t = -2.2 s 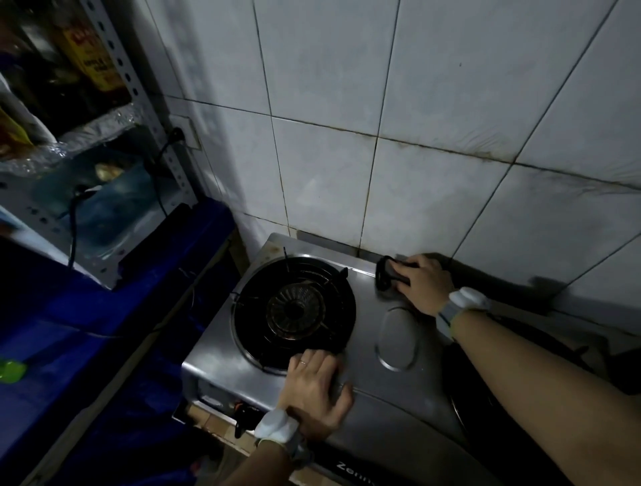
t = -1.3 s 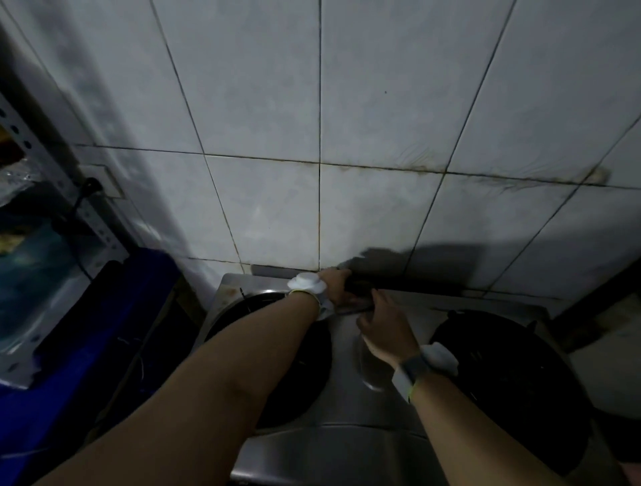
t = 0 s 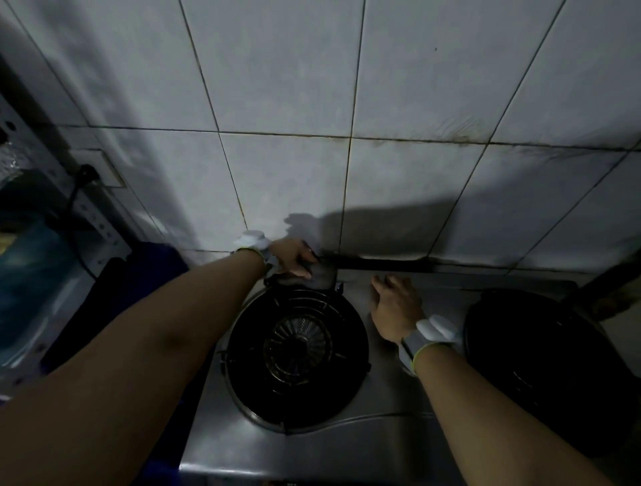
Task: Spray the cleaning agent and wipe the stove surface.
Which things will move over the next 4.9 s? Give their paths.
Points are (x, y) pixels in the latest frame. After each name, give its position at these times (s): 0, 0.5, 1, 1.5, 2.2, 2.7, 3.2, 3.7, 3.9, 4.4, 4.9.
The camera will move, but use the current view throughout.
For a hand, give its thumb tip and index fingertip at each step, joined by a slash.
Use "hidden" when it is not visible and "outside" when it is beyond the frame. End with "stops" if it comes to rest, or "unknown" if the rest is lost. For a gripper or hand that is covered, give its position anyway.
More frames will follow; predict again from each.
dark gray cleaning cloth: (311, 271) (263, 271) (262, 267) (249, 274) (249, 275) (208, 362) (246, 450) (309, 469) (369, 485) (378, 451) (219, 452)
left hand: (306, 278)/(312, 267) (254, 287)/(265, 262) (259, 279)/(262, 258) (247, 298)/(250, 285) (248, 294)/(254, 283) (212, 359)/(218, 351) (263, 464)/(265, 444) (337, 482)/(327, 460) outside/(382, 471) (415, 463)/(400, 430) (243, 456)/(224, 428)
right hand: (374, 297)/(374, 276) (373, 299)/(375, 282) (372, 301)/(374, 278) (365, 299)/(374, 278) (360, 300)/(374, 277) (371, 305)/(375, 280) (378, 355)/(381, 326) (401, 433)/(403, 384) (409, 423)/(408, 394) (420, 410)/(412, 403) (417, 426)/(421, 424)

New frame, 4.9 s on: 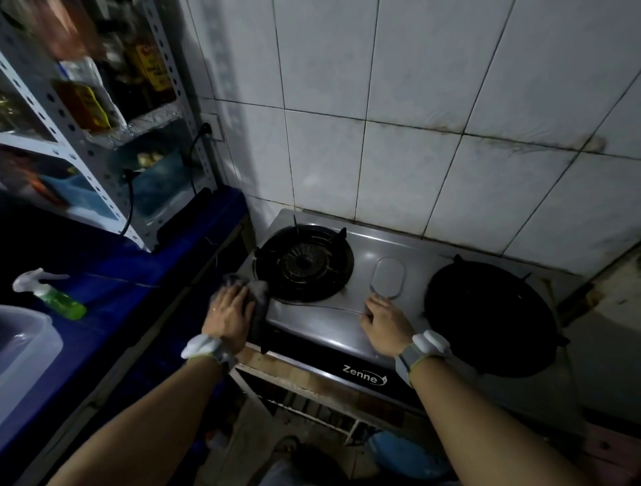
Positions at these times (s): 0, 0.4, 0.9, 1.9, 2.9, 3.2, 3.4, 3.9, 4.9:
dark gray cleaning cloth: (240, 299) (275, 320) (369, 304) (406, 336) (406, 336) (397, 348) (384, 330) (387, 337) (445, 363)
left hand: (253, 303)/(246, 290) (295, 336)/(295, 323) (380, 317)/(382, 299) (427, 362)/(426, 350) (432, 355)/(417, 334) (413, 364)/(402, 342) (407, 339)/(389, 326) (405, 351)/(398, 328) (417, 324)/(414, 320)
right hand: (366, 315)/(373, 323) (369, 313)/(367, 306) (414, 321)/(413, 300) (469, 321)/(457, 295) (472, 323)/(457, 295) (473, 326)/(457, 296) (473, 327)/(458, 296) (472, 327)/(458, 296) (427, 378)/(425, 351)

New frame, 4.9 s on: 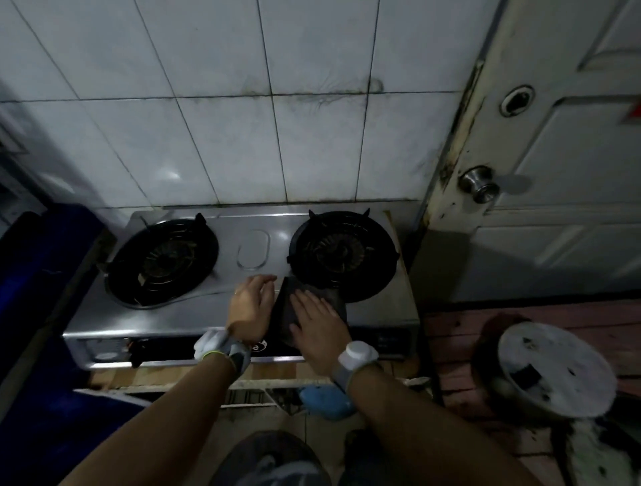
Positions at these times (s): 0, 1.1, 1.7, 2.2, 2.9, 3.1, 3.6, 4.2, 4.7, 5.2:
dark gray cleaning cloth: (309, 309) (393, 301) (397, 287) (398, 245) (388, 218) (391, 220) (367, 203) (400, 255) (391, 307) (388, 303)
left hand: (271, 283)/(274, 281) (295, 273)/(288, 256) (295, 275)/(288, 260) (295, 272)/(284, 257) stops
right hand: (292, 327)/(293, 305) (383, 298)/(398, 288) (399, 290)/(398, 289) (394, 252)/(385, 235) (389, 229)/(374, 213) (395, 233)/(379, 217) (372, 213)/(356, 195) (398, 262)/(393, 241) (382, 337)/(381, 307) (383, 310)/(394, 289)

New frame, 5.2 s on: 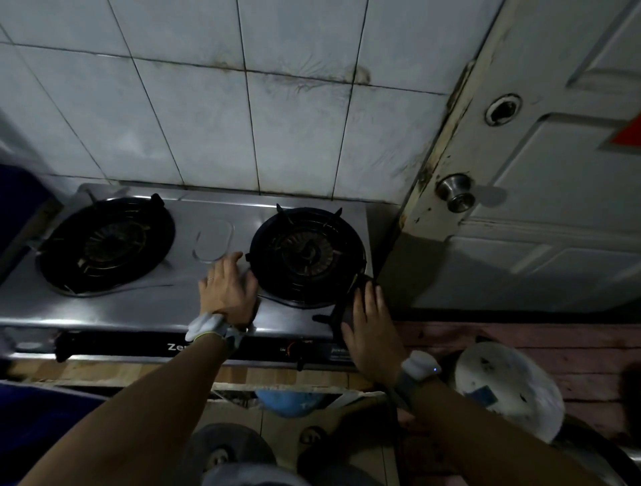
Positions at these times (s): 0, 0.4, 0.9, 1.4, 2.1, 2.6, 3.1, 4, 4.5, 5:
dark gray cleaning cloth: (351, 311) (368, 279) (362, 223) (327, 202) (300, 200) (252, 200) (332, 202) (375, 250) (350, 323) (254, 314)
left hand: (252, 273)/(241, 256) (252, 274)/(241, 257) (253, 275)/(242, 257) (253, 272)/(241, 256) (254, 272)/(242, 258) (250, 271)/(239, 261) (253, 270)/(240, 262) (252, 270)/(239, 261) (251, 272)/(241, 261) (199, 266)/(207, 261)
right hand: (344, 319)/(360, 296) (358, 279)/(362, 254) (367, 229)/(358, 209) (321, 205)/(318, 202) (302, 204)/(299, 199) (252, 203)/(253, 192) (332, 210)/(327, 205) (365, 264)/(365, 242) (340, 341)/(343, 322) (241, 349)/(230, 317)

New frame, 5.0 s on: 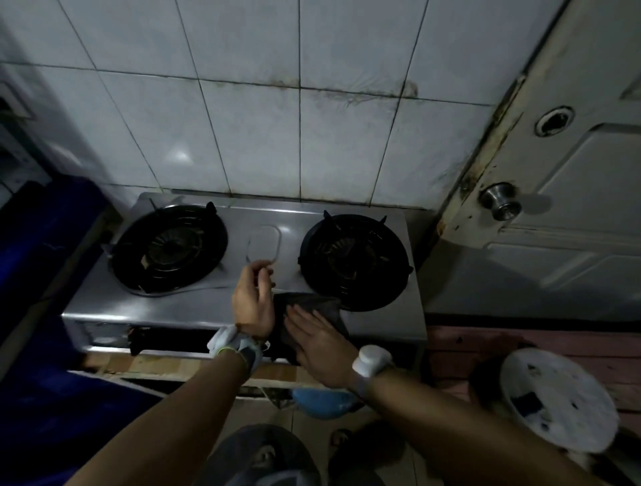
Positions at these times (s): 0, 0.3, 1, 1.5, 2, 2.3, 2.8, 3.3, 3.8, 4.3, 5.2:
dark gray cleaning cloth: (307, 316) (292, 309) (269, 272) (285, 211) (266, 209) (281, 214) (262, 239) (275, 291) (286, 314) (230, 293) (414, 312)
left hand: (263, 270)/(268, 265) (278, 282)/(281, 279) (287, 277)/(287, 258) (304, 212)/(300, 194) (286, 200)/(275, 190) (295, 214)/(298, 199) (279, 241)/(276, 221) (296, 300)/(294, 275) (316, 322)/(292, 304) (252, 292)/(232, 274) (443, 332)/(439, 307)
right hand: (297, 348)/(285, 318) (306, 283)/(292, 269) (335, 239)/(335, 224) (364, 219)/(375, 205) (363, 218)/(373, 217) (365, 219)/(374, 219) (368, 219)/(374, 221) (362, 227)/(364, 212) (381, 258)/(380, 243) (371, 280)/(366, 262) (451, 307)/(441, 294)

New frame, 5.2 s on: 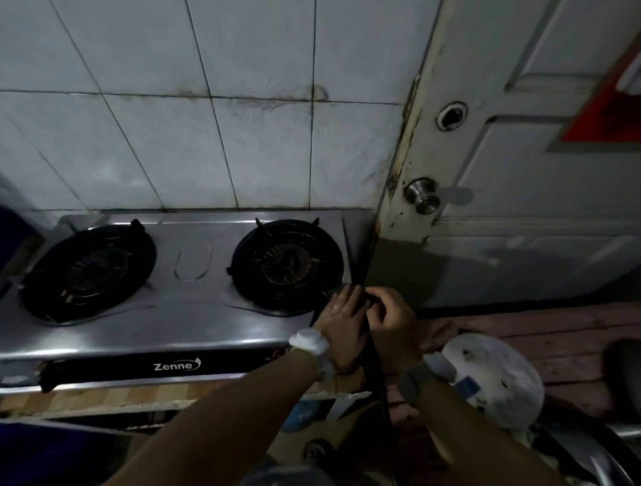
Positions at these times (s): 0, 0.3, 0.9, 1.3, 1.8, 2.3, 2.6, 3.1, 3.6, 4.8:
dark gray cleaning cloth: (346, 311) (339, 311) (346, 262) (343, 321) (341, 234) (343, 251) (350, 310) (349, 290) (328, 223) (253, 216)
left hand: (372, 327)/(371, 303) (308, 302)/(321, 290) (225, 285)/(220, 270) (224, 284)/(213, 270) (225, 285)/(217, 273) (225, 285)/(216, 270) (226, 287)/(217, 273) (224, 284)/(214, 270) (182, 275)/(174, 274) (180, 279)/(175, 277)
right hand: (375, 302)/(367, 290) (338, 309)/(353, 291) (340, 274)/(348, 250) (347, 321)/(350, 293) (342, 233)/(343, 226) (338, 250)/(344, 232) (348, 308)/(352, 283) (346, 275)/(346, 264) (328, 218)/(320, 208) (254, 220)/(255, 214)

